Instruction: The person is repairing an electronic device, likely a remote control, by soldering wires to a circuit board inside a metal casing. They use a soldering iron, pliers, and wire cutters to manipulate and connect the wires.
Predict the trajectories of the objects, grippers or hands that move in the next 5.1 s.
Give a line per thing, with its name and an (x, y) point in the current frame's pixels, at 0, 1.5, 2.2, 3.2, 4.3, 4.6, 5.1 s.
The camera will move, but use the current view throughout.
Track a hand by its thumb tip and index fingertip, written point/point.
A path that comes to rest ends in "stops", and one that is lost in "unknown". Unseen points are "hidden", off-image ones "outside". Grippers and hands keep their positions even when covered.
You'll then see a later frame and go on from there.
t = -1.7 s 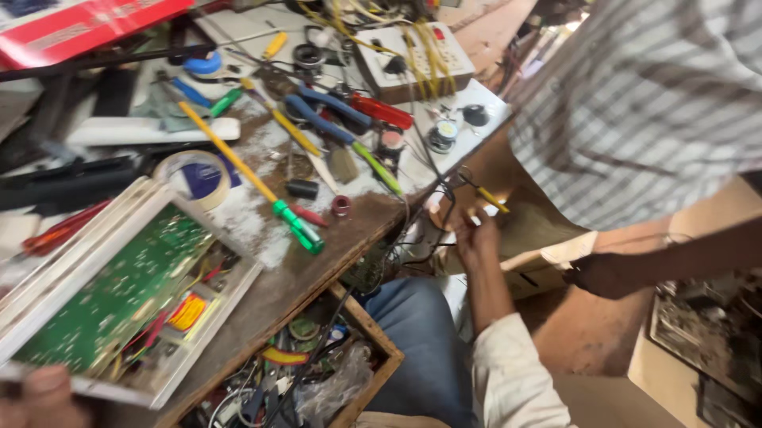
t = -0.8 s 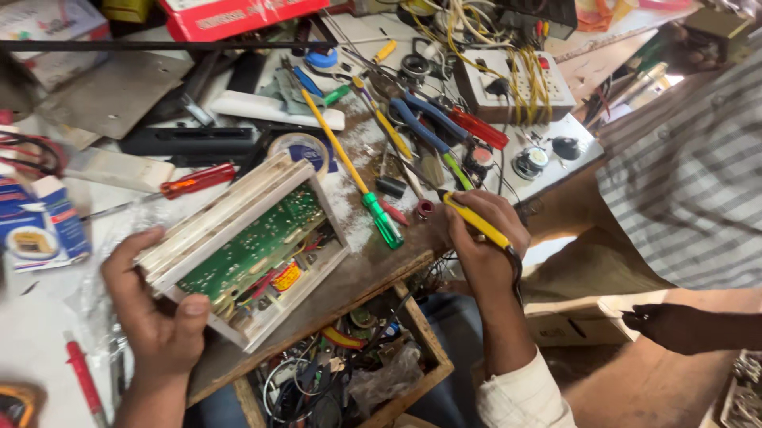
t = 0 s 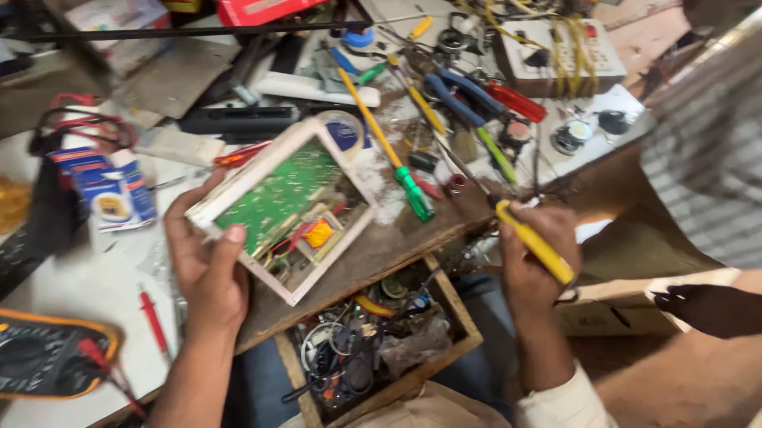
metal casing with circuit board: (286, 210) (334, 298) (322, 300) (322, 297) (330, 295) stops
yellow soldering iron: (518, 226) (449, 291) (445, 293) (442, 284) (445, 281) (446, 278) (471, 269)
left hand: (237, 228)/(203, 186) (310, 251)/(334, 244) (298, 241)/(310, 240) (296, 244)/(305, 230) (314, 245)/(303, 249) (314, 238)/(306, 238) (311, 238)/(312, 235)
right hand: (507, 223)/(517, 212) (398, 338)/(427, 308) (397, 339)/(423, 311) (393, 326)/(423, 299) (393, 328)/(425, 297) (398, 328)/(430, 299) (474, 286)/(480, 255)

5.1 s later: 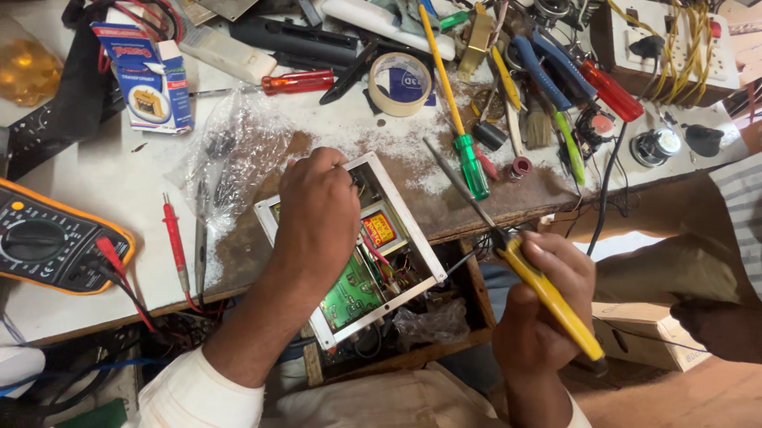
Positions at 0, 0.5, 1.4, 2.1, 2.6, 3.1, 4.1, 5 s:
metal casing with circuit board: (354, 252) (357, 252) (355, 253) (357, 253) (357, 253) (359, 253) (353, 251) (321, 200)
yellow soldering iron: (524, 264) (475, 253) (456, 252) (438, 265) (437, 260) (462, 263) (533, 272) (412, 254)
left hand: (349, 189)/(350, 185) (353, 193)/(352, 200) (354, 190)/(354, 192) (356, 189)/(355, 193) (356, 187)/(354, 193) (352, 194)/(349, 200) (356, 190)/(355, 192) (336, 153)/(340, 145)
right hand: (524, 283)/(537, 251) (464, 259)/(528, 276) (445, 257)/(498, 272) (428, 263)/(458, 268) (425, 270)/(441, 254) (454, 276)/(510, 301) (533, 303)/(550, 291) (344, 311)/(392, 320)

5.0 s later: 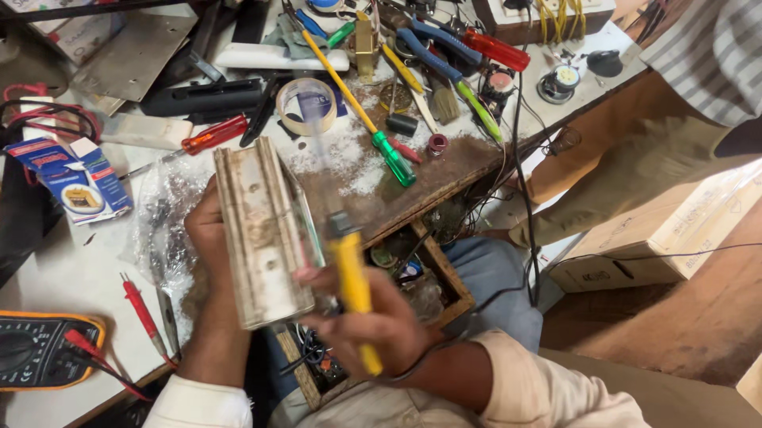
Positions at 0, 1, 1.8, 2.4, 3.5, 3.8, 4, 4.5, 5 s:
metal casing with circuit board: (267, 233) (211, 265) (212, 260) (212, 262) (215, 262) (216, 261) (218, 265) (257, 247) (302, 212)
yellow soldering iron: (346, 256) (375, 232) (350, 234) (342, 244) (334, 255) (365, 246) (379, 233) (404, 254) (374, 239)
left hand: (266, 187)/(268, 178) (244, 179)/(247, 172) (242, 184)/(242, 176) (244, 186)/(243, 180) (245, 192)/(244, 185) (231, 204)/(229, 199) (226, 212)/(223, 206) (256, 192)/(253, 186) (256, 202)/(253, 198)
right hand: (303, 326)/(338, 320) (374, 275)/(367, 252) (353, 274)/(350, 250) (342, 287)/(338, 262) (338, 293)/(328, 278) (358, 296)/(365, 274) (376, 303)/(374, 274) (351, 323)/(370, 305) (341, 292)/(367, 263)

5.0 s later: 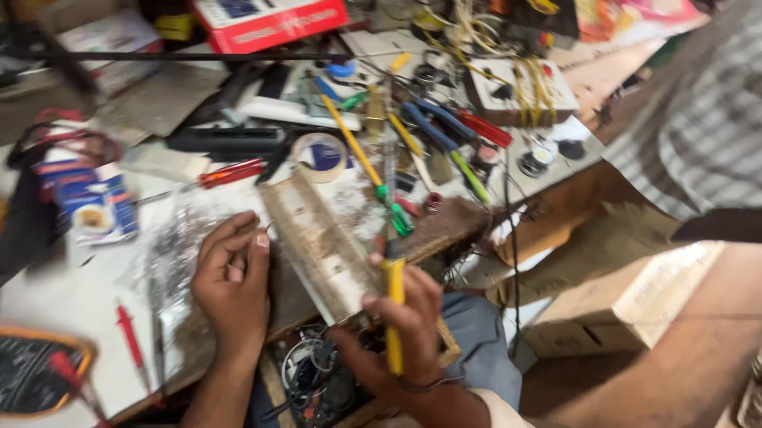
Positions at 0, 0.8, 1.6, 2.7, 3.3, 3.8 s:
metal casing with circuit board: (319, 247) (328, 215) (328, 215) (328, 215) (328, 215) (335, 287)
yellow soldering iron: (394, 273) (463, 176) (584, 219) (561, 217) stops
left hand: (261, 238)/(259, 234) (270, 287)/(277, 275) (212, 298)/(221, 294) (390, 353)/(376, 329) (332, 268)/(298, 205) (323, 364)/(300, 315)
right hand: (339, 331)/(372, 301) (450, 219)/(467, 180) (579, 206)/(577, 214) (392, 364)/(390, 324) (452, 176)/(456, 168) (427, 322)/(422, 268)

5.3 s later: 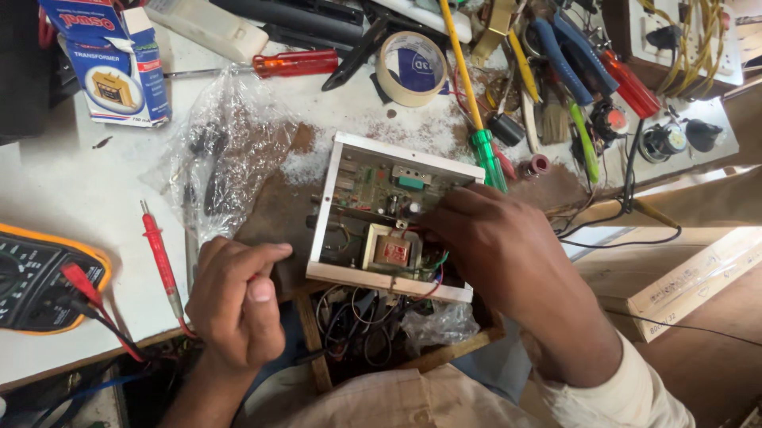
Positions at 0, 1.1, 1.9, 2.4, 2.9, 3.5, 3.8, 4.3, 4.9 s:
short red insulating sleeve: hidden (258, 260) (297, 247) (327, 236) (423, 205) (394, 214) (395, 223) (391, 247) (405, 235)
thin red wire: hidden hidden (451, 204) (455, 194) (454, 220) (437, 228) (441, 242) (439, 261) (417, 245)
left hand: (264, 272)/(280, 246) (265, 261)/(285, 220) (251, 279)/(279, 234) (344, 250)/(357, 216) (410, 216)/(409, 188) (377, 220)/(380, 201) (385, 231)/(380, 205) (385, 259)/(376, 227) (401, 254)/(395, 219)
right hand: (447, 245)/(418, 224) (426, 234)/(435, 230) (488, 196)/(485, 179) (470, 198)/(466, 157) (452, 233)/(444, 196) (441, 239)/(469, 228) (434, 247)/(474, 242) (431, 259)/(465, 228) (415, 264)/(452, 213)

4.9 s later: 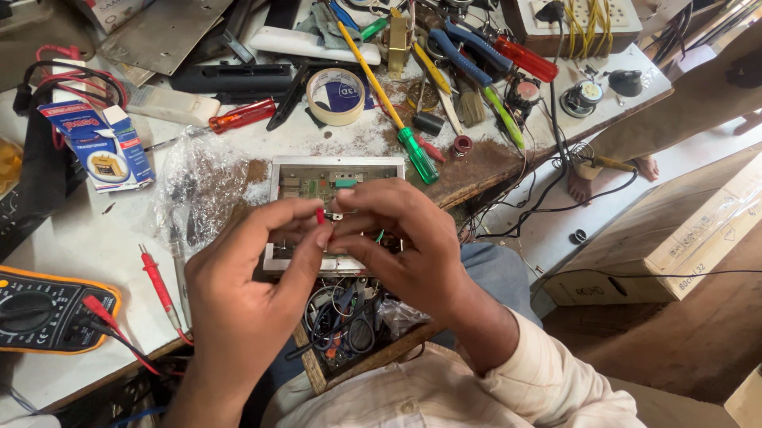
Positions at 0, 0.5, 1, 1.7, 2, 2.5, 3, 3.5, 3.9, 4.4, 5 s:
short red insulating sleeve: (320, 216) (320, 213) (339, 189) (326, 174) (328, 176) (342, 187) (352, 191) (345, 214) (325, 225) (311, 217) (312, 219)
thin red wire: (337, 224) (335, 222) (335, 214) (335, 204) (336, 193) (353, 167) (353, 169) (345, 190) (275, 217) (270, 215) (279, 190)
left hand: (320, 232)/(303, 204) (320, 218)/(303, 196) (341, 203)/(326, 177) (327, 187)/(314, 170) (333, 197)/(324, 166) (339, 209)/(339, 180) (351, 207)/(351, 186) (351, 233)/(346, 202) (313, 228)/(311, 216) (291, 216)/(287, 201) (284, 196)/(273, 178)
right hand: (339, 240)/(344, 188) (344, 227)/(363, 208) (353, 211)/(381, 201) (345, 213)/(370, 208) (348, 211)/(369, 207) (346, 208)/(373, 196) (355, 172)/(361, 167) (348, 177)/(355, 168) (345, 212)/(336, 173) (375, 234)/(322, 222) (372, 229)/(318, 221)

